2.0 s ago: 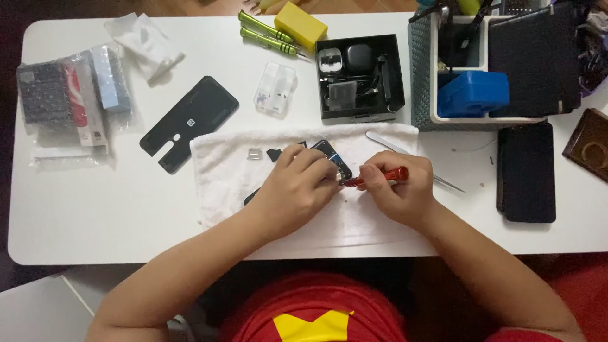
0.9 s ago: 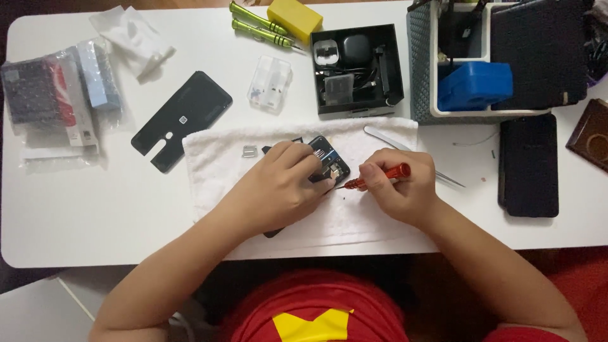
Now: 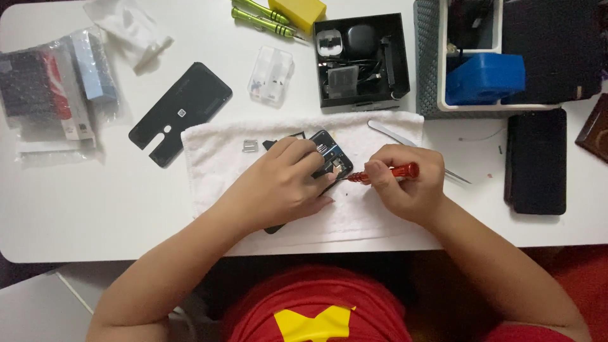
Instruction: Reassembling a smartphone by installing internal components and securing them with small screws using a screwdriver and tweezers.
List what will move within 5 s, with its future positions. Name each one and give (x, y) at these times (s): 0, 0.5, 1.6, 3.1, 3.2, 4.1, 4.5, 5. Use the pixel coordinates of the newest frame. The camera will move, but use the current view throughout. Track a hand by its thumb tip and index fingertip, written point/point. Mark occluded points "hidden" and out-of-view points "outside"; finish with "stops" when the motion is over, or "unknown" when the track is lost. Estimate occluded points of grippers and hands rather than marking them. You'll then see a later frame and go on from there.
red precision screwdriver: (380, 175) (381, 174) (373, 184) hidden hidden hidden (369, 166) (369, 167)
opened black smartphone: (302, 182) (302, 182) (301, 182) (290, 191) (292, 188) stops
left hand: (327, 198)/(329, 182) (327, 207)/(328, 182) (321, 189)/(326, 178) (340, 176)/(320, 185) (334, 175)/(329, 184) (329, 177)/(333, 191) (251, 91)/(266, 84) (260, 82)/(264, 78)
right hand: (369, 158)/(366, 177) (371, 158)/(366, 176) (353, 174)/(359, 184) (334, 161)/(357, 174) (349, 171)/(352, 176) (315, 175)/(365, 169) (331, 154)/(346, 173) (330, 156)/(340, 175)

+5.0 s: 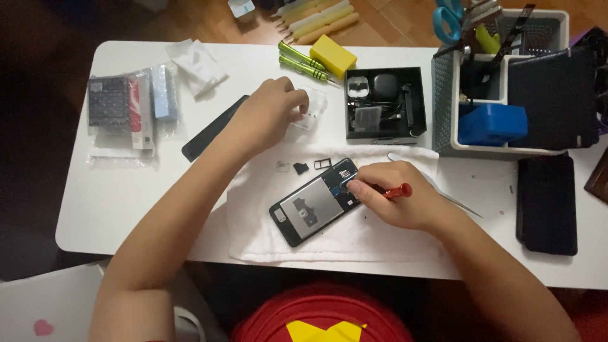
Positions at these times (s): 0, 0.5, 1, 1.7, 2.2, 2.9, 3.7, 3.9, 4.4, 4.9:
red precision screwdriver: (388, 192) (398, 187) (407, 203) (390, 214) stops
left hand: (298, 114)/(301, 111) (295, 117)/(299, 119) (343, 199)/(338, 200) (336, 198)/(331, 189) (339, 200)/(330, 192) stops
right hand: (353, 180)/(361, 197) (369, 172)/(370, 192) (388, 178)/(374, 206) (360, 198)/(356, 208) (358, 197)/(352, 211) (360, 193)/(358, 215) stops

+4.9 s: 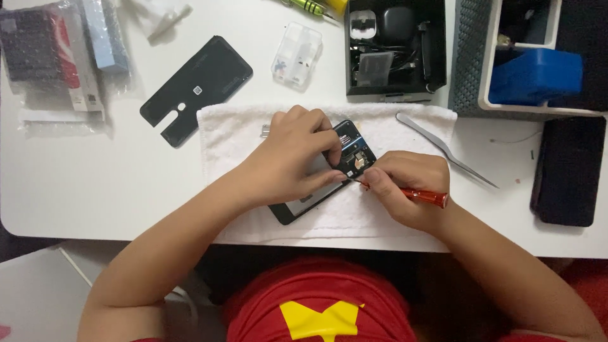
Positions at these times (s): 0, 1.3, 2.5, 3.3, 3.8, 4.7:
left hand: (340, 175)/(331, 165) (337, 142)/(361, 134) (366, 183)/(344, 176) (351, 187)/(352, 198) (347, 185)/(354, 194) (349, 185)/(365, 190)
right hand: (368, 165)/(363, 187) (353, 162)/(375, 184) (363, 165)/(387, 178) (359, 194)/(369, 194) (346, 192)/(375, 194) (389, 183)/(360, 179)

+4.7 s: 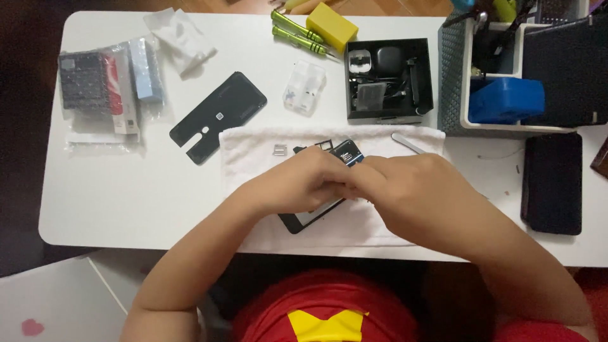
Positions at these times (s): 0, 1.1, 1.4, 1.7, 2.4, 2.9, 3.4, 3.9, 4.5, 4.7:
red precision screwdriver: hidden (379, 172) (374, 170) (365, 177) hidden hidden (373, 155) stops
opened black smartphone: (322, 187) (340, 201) (341, 197) (339, 198) (340, 187) (335, 189) stops
left hand: (353, 193)/(367, 196) (355, 263)/(322, 229) (359, 276)/(338, 251) (375, 275)/(352, 257) (364, 257)/(350, 234) (262, 113)/(269, 100) (294, 101)/(312, 88) (294, 96)/(308, 90) (307, 90)/(311, 91) (307, 89)/(311, 90)
right hand: (387, 191)/(362, 187) (363, 176)/(350, 158) (355, 188)/(348, 161) (351, 193)/(340, 168) (378, 220)/(350, 167) (360, 213)/(340, 154) (358, 172)/(352, 139) (360, 173)/(355, 142) stops

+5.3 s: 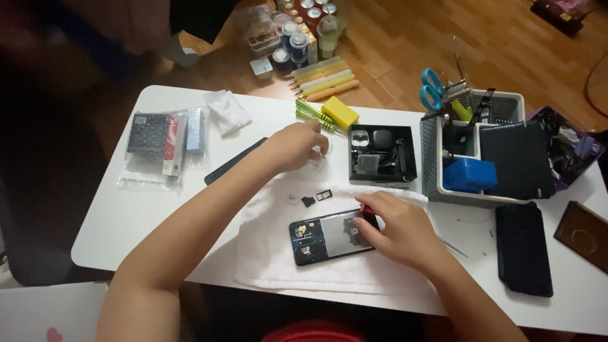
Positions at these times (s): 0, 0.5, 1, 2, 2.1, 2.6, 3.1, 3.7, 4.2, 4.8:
red precision screwdriver: (366, 209) (365, 210) (366, 210) (390, 186) (400, 183) (417, 215) (413, 213) (408, 209) stops
left hand: (317, 155)/(320, 155) (319, 156)/(325, 154) (320, 157)/(322, 155) (334, 161)/(330, 158) (347, 180)/(344, 177) (369, 208)/(364, 207) (368, 205)/(368, 207) (359, 217)/(368, 211) (356, 220)/(365, 213) (362, 218)/(366, 215)
right hand: (357, 220)/(354, 197) (358, 221)/(355, 197) (358, 222)/(354, 198) (383, 190)/(378, 184) (394, 184)/(385, 188) (433, 196)/(418, 207) (421, 189)/(396, 208) (390, 198)/(391, 204) stops

